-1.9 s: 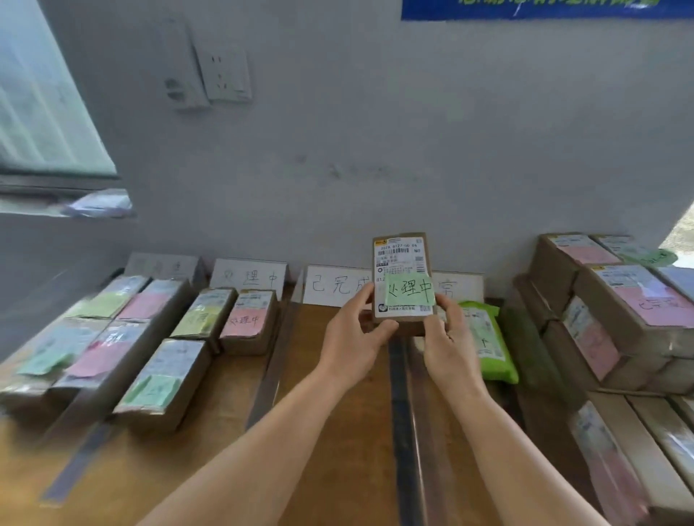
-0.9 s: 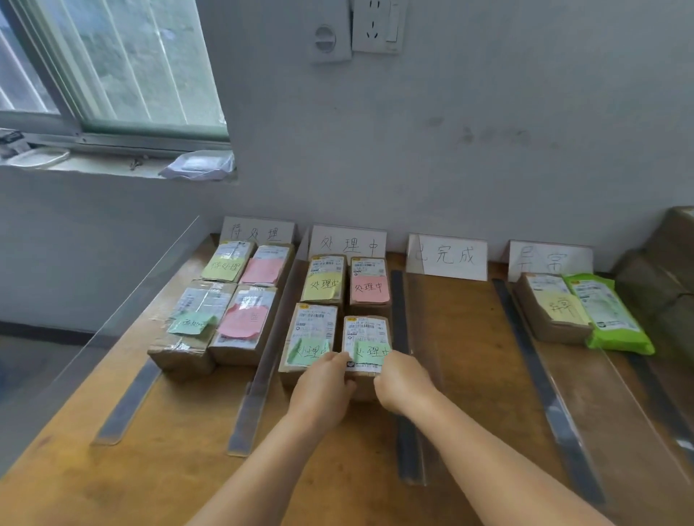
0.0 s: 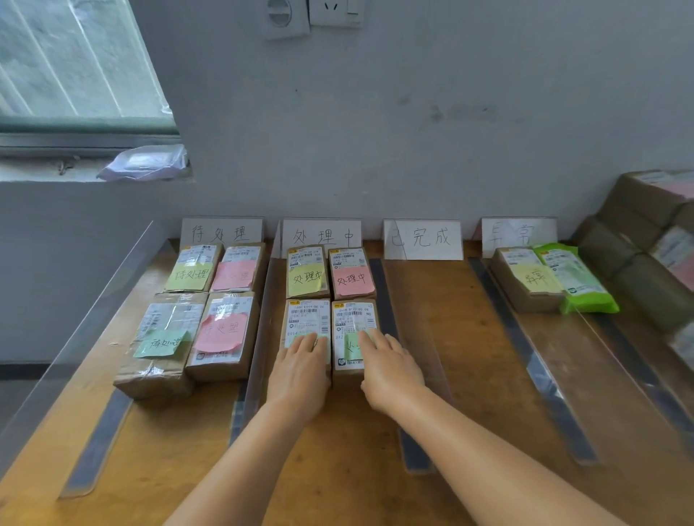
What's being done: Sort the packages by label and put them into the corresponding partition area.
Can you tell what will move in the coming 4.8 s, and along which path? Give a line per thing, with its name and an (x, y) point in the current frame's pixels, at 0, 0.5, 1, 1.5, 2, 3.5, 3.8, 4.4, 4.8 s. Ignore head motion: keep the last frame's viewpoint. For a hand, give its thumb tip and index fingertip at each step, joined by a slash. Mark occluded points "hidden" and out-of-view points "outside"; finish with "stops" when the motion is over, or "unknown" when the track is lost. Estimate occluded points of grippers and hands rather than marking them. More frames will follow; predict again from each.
left hand: (330, 367)/(328, 328) (452, 388)/(436, 322) outside outside outside outside outside outside outside
right hand: (369, 379)/(360, 322) (479, 400)/(493, 327) outside outside outside outside outside outside outside

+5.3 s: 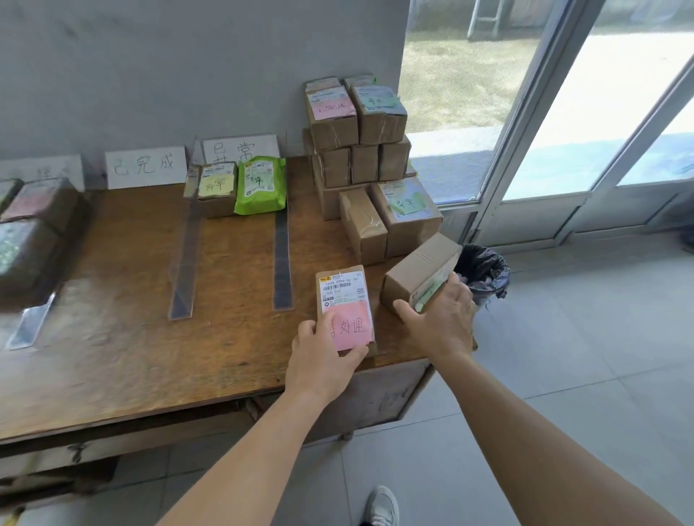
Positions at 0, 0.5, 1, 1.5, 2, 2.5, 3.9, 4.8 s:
cardboard box with pink 待处理 note: (345, 309) (343, 305) (343, 305) (343, 305) (343, 311) (346, 275) (15, 158) outside
cardboard box with curled green note: (422, 273) (429, 267) (428, 270) (426, 295) (394, 304) (412, 273) (130, 154) (92, 187)
left hand: (366, 340)/(332, 303) (414, 295)/(398, 251) (425, 286)/(404, 268) (408, 315)/(396, 289) (349, 335)/(332, 325) (351, 315)/(310, 284) (19, 194)/outside outside
right hand: (398, 299)/(454, 273) (434, 282)/(447, 268) (443, 299)/(443, 280) (438, 324)/(431, 310) (408, 327)/(411, 306) (435, 289)/(440, 280) (129, 169)/(150, 146) (65, 186)/(102, 174)

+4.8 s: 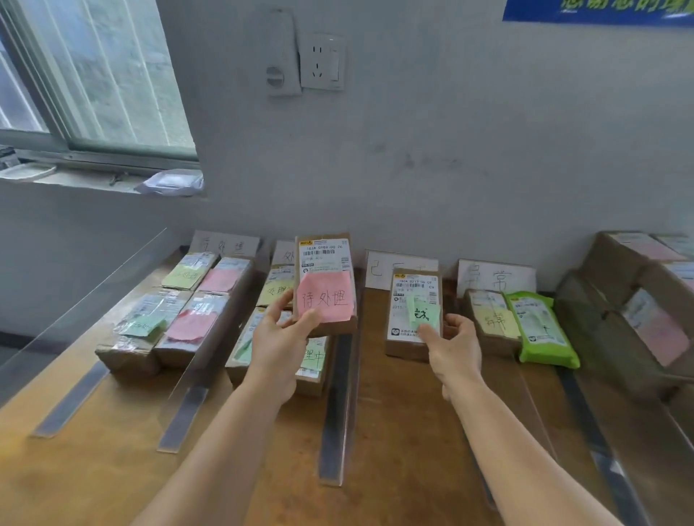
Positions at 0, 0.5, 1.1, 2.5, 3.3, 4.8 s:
cardboard box with pink 待处理 note: (325, 282) (329, 268) (327, 272) (63, 406) (20, 407) hidden
cardboard box with curled green note: (414, 311) (381, 317) (382, 305) stops
left hand: (325, 309)/(305, 289) (326, 291)/(308, 274) (321, 297)/(304, 278) (50, 437)/(48, 399) (101, 411)/(108, 351) outside
right hand: (423, 321)/(448, 311) (387, 316)/(406, 311) (388, 286)/(398, 278) (64, 450)/(95, 401) (117, 430)/(154, 368) outside

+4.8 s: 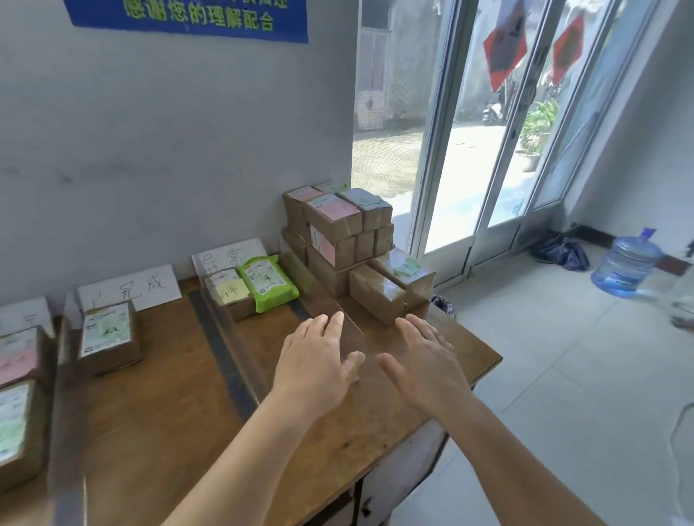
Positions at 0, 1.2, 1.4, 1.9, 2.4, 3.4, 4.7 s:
taped cardboard box with green 处理中 note: (377, 292) (377, 292) (366, 285) (373, 299) (380, 309) (380, 272) (156, 309)
large cardboard box with green 异常 note: (404, 273) (404, 273) (404, 273) (400, 275) (403, 285) (415, 250) (261, 328)
left hand: (360, 342)/(338, 300) (402, 290)/(379, 278) (394, 289)/(367, 285) (382, 302)/(356, 295) (389, 314)/(364, 303) (396, 296)/(371, 271) (168, 338)/(125, 317)
right hand: (378, 348)/(398, 308) (413, 288)/(403, 273) (414, 290)/(404, 272) (413, 280)/(422, 259) (426, 278)/(425, 276) (447, 257)/(449, 245) (281, 312)/(292, 308)

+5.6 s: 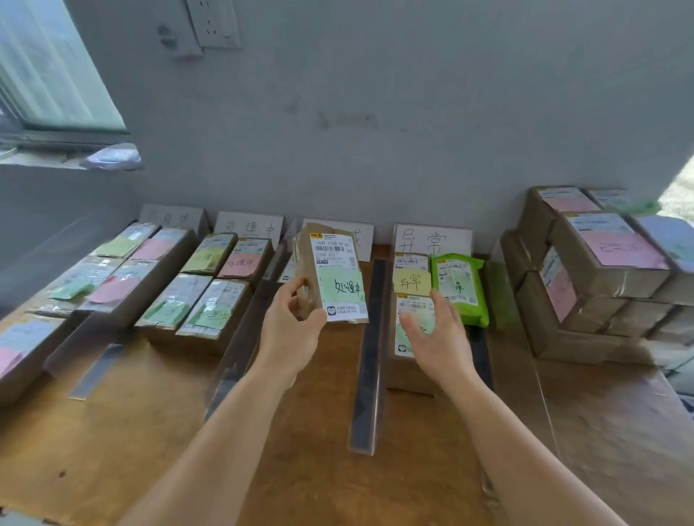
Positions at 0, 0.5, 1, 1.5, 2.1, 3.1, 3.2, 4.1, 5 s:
taped cardboard box with green 处理中 note: (331, 274) (293, 264) (172, 340) (156, 376) (156, 367) (134, 370) stops
cardboard box with pink 已完成 note: (609, 252) (609, 252) (609, 252) (609, 252) (609, 252) (609, 252) (609, 252) (609, 252) (623, 243)
small cardboard box with green 异常 note: (670, 255) (670, 255) (670, 255) (670, 255) (670, 255) (670, 255) (670, 255) (670, 255) outside
left hand: (324, 308)/(304, 273) (261, 303)/(248, 268) (101, 367)/(111, 342) (96, 419)/(104, 379) (98, 410)/(114, 368) (400, 500)/(383, 399) (461, 510)/(438, 404) (638, 298)/(603, 241) (624, 247)/(584, 236)
right hand: (404, 312)/(435, 284) (278, 305)/(305, 257) (103, 380)/(147, 332) (88, 424)/(132, 381) (101, 413)/(139, 359) (424, 512)/(478, 429) outside/(549, 444) outside outside

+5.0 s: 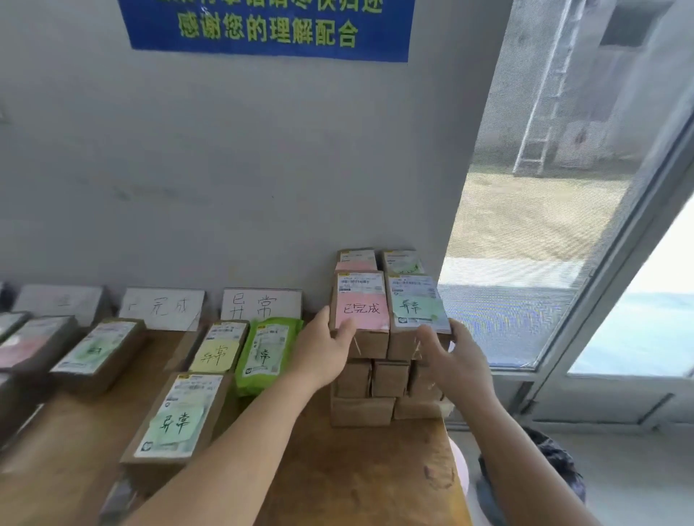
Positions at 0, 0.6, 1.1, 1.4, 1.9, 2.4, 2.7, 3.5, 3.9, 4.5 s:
cardboard box with pink 已完成 note: (360, 310) (251, 310) (100, 388) (90, 406) (109, 402) (132, 398) (139, 397) outside outside (29, 355)
small cardboard box with green 异常 note: (418, 311) (326, 304) (188, 388) (216, 412) (227, 422) (238, 445) (241, 437) stops
left hand: (351, 316)/(336, 303) (240, 337)/(211, 305) (75, 422)/(60, 379) (63, 441)/(54, 396) (82, 437)/(72, 394) (104, 429)/(96, 389) (112, 429)/(102, 389) outside outside outside
right hand: (422, 326)/(428, 329) (352, 324)/(351, 313) (206, 405)/(241, 368) (230, 436)/(257, 396) (239, 439)/(256, 406) (238, 472)/(238, 452) (236, 465)/(238, 439) (10, 452)/(47, 366) outside (50, 365)/(88, 339)

